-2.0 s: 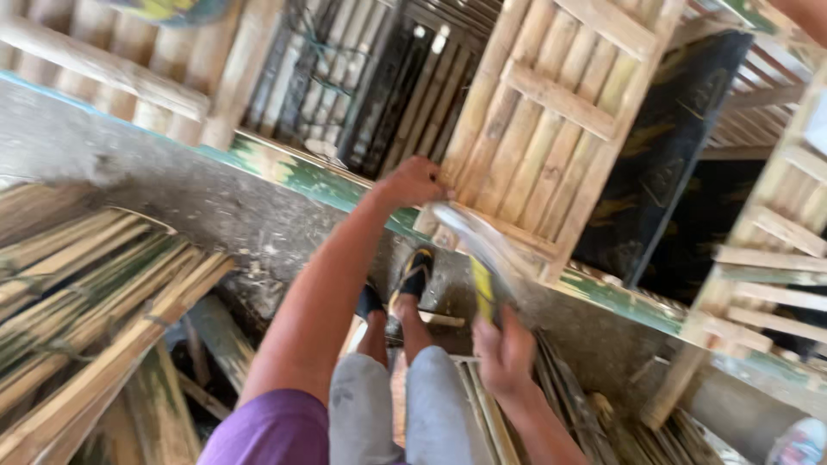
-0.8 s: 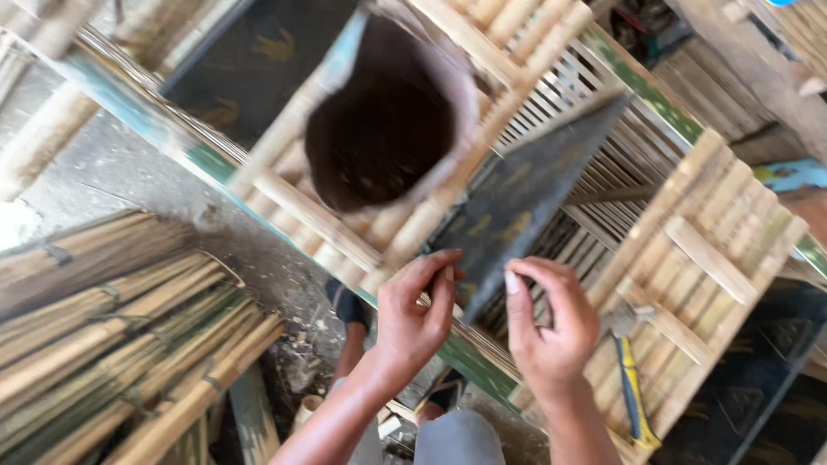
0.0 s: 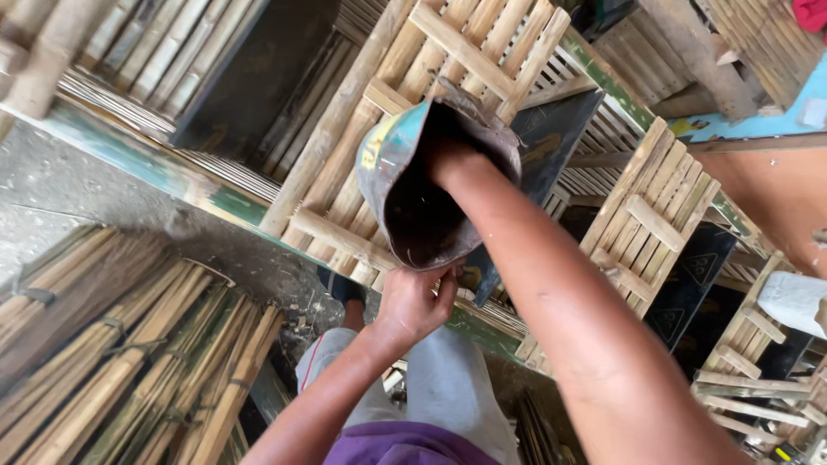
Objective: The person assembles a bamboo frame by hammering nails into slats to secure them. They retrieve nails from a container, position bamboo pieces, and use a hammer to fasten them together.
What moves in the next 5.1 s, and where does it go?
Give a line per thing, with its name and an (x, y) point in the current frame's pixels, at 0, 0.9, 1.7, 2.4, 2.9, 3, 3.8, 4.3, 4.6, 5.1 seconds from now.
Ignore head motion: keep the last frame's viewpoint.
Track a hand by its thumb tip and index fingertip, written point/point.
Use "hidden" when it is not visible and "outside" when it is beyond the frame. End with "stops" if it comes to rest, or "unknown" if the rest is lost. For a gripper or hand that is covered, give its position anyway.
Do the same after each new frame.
left hand: (450, 276)/(458, 265) (431, 296)/(434, 294) (425, 143)/(460, 153) (428, 138)/(480, 146) (437, 141)/(492, 150) (441, 141)/(495, 151) (448, 141)/(512, 148) (431, 128)/(500, 156) (423, 137)/(490, 157) (429, 129)/(499, 149)
right hand: (414, 152)/(411, 138) (397, 164)/(393, 150) (457, 191)/(461, 163) (488, 190)/(484, 178) (485, 193)/(480, 181) (490, 191)/(483, 179) (481, 215)/(484, 202) (478, 178)/(466, 169) (441, 188)/(437, 182) (541, 184)/(524, 176)

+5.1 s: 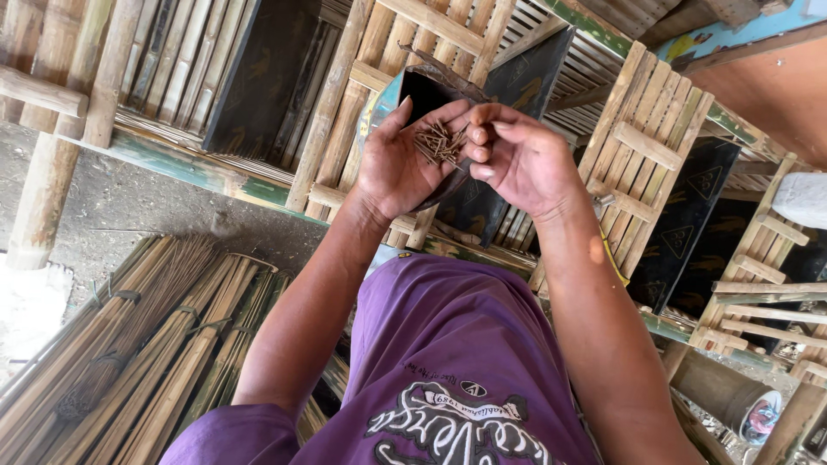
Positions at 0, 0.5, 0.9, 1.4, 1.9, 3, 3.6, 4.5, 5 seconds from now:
handful of rusty nails: (438, 143) (432, 142) (434, 147) (439, 154) (435, 160) (439, 158) (444, 153) (431, 150) (427, 151)
left hand: (402, 97)/(465, 103) (395, 94)/(465, 102) (395, 92)/(468, 102) (399, 99)/(457, 114) (403, 101)/(455, 117) (414, 110)/(454, 120) (421, 104)/(478, 116) (400, 101)/(457, 111) (397, 99)/(460, 107)
right hand: (499, 125)/(483, 121) (444, 141)/(442, 133) (444, 141)/(440, 133) (437, 127)/(434, 125) (435, 143)/(427, 134) (433, 133)/(432, 119) (478, 111)/(479, 117) (443, 137)/(444, 133) (501, 105)/(499, 112)

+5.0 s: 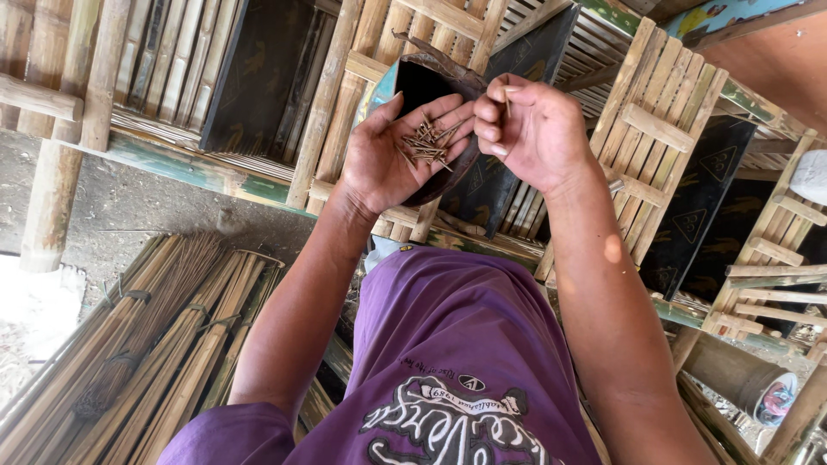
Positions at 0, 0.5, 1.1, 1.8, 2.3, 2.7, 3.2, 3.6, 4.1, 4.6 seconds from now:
handful of rusty nails: (426, 143) (414, 132) (419, 133) (419, 133) (410, 131) (412, 130) (410, 133) (421, 130) (420, 133) (420, 138)
left hand: (393, 90)/(460, 96) (379, 83)/(448, 82) (371, 76)/(447, 74) (366, 75)/(447, 73) (351, 76)/(440, 71) (349, 77)/(439, 72) (350, 75)/(440, 74) (356, 73)/(444, 72) (365, 77)/(446, 74) (370, 82)/(448, 80)
right hand: (501, 93)/(500, 100) (439, 147)/(433, 136) (456, 115)/(458, 110) (463, 106)/(460, 102) (437, 142)/(442, 135) (439, 131)/(442, 123) (431, 140)/(435, 139) (485, 111)/(482, 125) (477, 106)/(478, 133) (482, 112)/(476, 115)

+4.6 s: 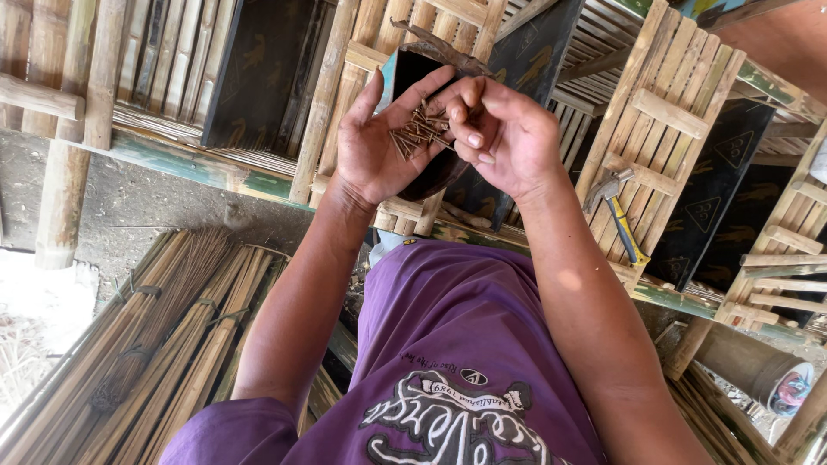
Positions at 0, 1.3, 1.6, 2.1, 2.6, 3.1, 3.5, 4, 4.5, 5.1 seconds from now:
claw hammer with yellow and black handle: (619, 217) (619, 217) (619, 217) (619, 217) (619, 217) (602, 212) (602, 213) (786, 332) (804, 332) outside
long pale bamboo slat: (790, 284) (790, 284) (790, 284) (790, 284) (790, 284) (790, 284) (790, 284) (790, 284) (790, 284) outside
left hand: (368, 73)/(449, 69) (380, 70)/(448, 73) (379, 68)/(445, 67) (436, 93)/(431, 82) (530, 167)/(560, 181) (584, 219)/(588, 229) (600, 210)/(606, 212) (722, 269)/(725, 272) (751, 285)/(751, 289) (773, 287)/(760, 288)
right hand: (484, 102)/(478, 106) (450, 101)/(449, 105) (469, 100)/(467, 107) (476, 111)/(466, 124) (561, 212)/(559, 188) (589, 218)/(612, 200) (596, 237)/(603, 230) (762, 325)/(751, 334) (790, 318)/(782, 326) (819, 306)/(812, 303)

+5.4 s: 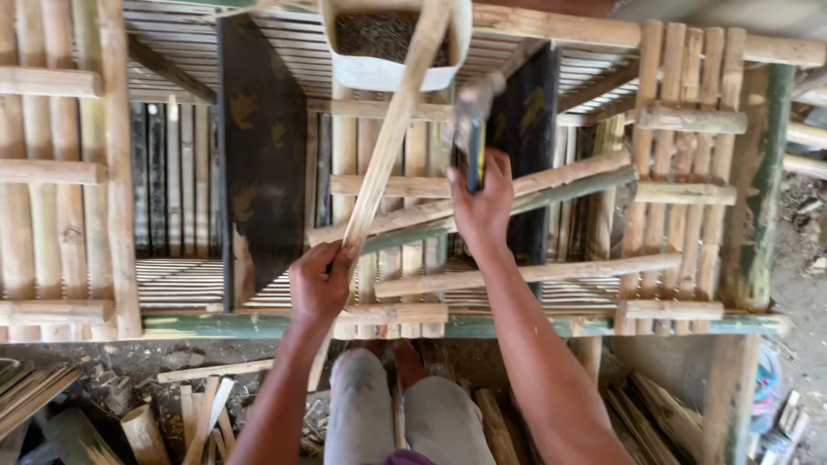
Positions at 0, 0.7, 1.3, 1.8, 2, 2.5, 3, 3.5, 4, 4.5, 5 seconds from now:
claw hammer with yellow and black handle: (476, 145) (566, 64) (718, 77) (490, 220) (464, 232) (495, 285) (654, 200) (641, 195) (511, 219) (487, 212) (494, 218)
long pale bamboo slat: (392, 136) (410, 116) (539, 138) (398, 175) (349, 190) (333, 177) (458, 182) (504, 207) (472, 208) (461, 192) (457, 175)
bunch of green and pale bamboo slats: (472, 209) (472, 209) (472, 209) (477, 209) (477, 215) (519, 281) (653, 199) (658, 207) (642, 200) stops
white plastic container with rope handle: (392, 41) (558, 40) (736, 61) (726, 74) stops
left hand: (351, 249)/(349, 246) (390, 193)/(390, 203) (518, 190)/(518, 199) (397, 218)/(399, 224) (354, 234)/(360, 241) (343, 237)/(354, 242) (462, 246)/(461, 272) (503, 238)/(502, 238) (472, 221)/(482, 231) (401, 241)/(417, 227) (418, 224)/(436, 222)
right hand: (457, 173)/(469, 151) (554, 88)/(576, 82) (714, 106)/(729, 104) (505, 231)/(494, 199) (499, 228)/(460, 199) (518, 298)/(492, 265) (657, 227)/(652, 207) (620, 221)/(640, 202) (487, 236)/(489, 214) (461, 222)/(470, 208) (468, 224)/(478, 216)

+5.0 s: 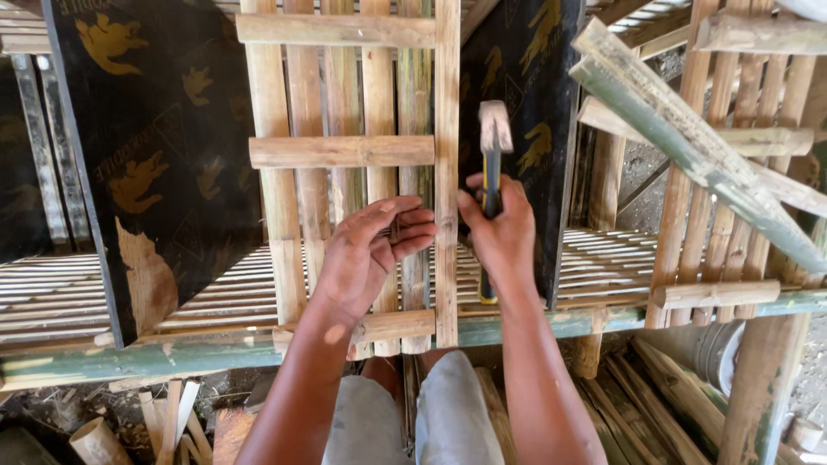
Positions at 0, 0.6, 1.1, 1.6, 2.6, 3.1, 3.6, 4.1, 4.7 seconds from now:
claw hammer with yellow and black handle: (492, 187) (502, 135) (544, 21) outside outside outside outside outside outside
long pale bamboo slat: (446, 149) (446, 149) (446, 149) (458, 120) (452, 129) (444, 164) (444, 150) (443, 147) (447, 154)
left hand: (389, 203)/(415, 198) (434, 142)/(456, 145) (499, 60)/(496, 65) outside outside outside outside (446, 14)/outside outside
right hand: (458, 198)/(470, 185) (471, 164)/(474, 153) (520, 60)/(523, 58) outside outside outside outside outside outside

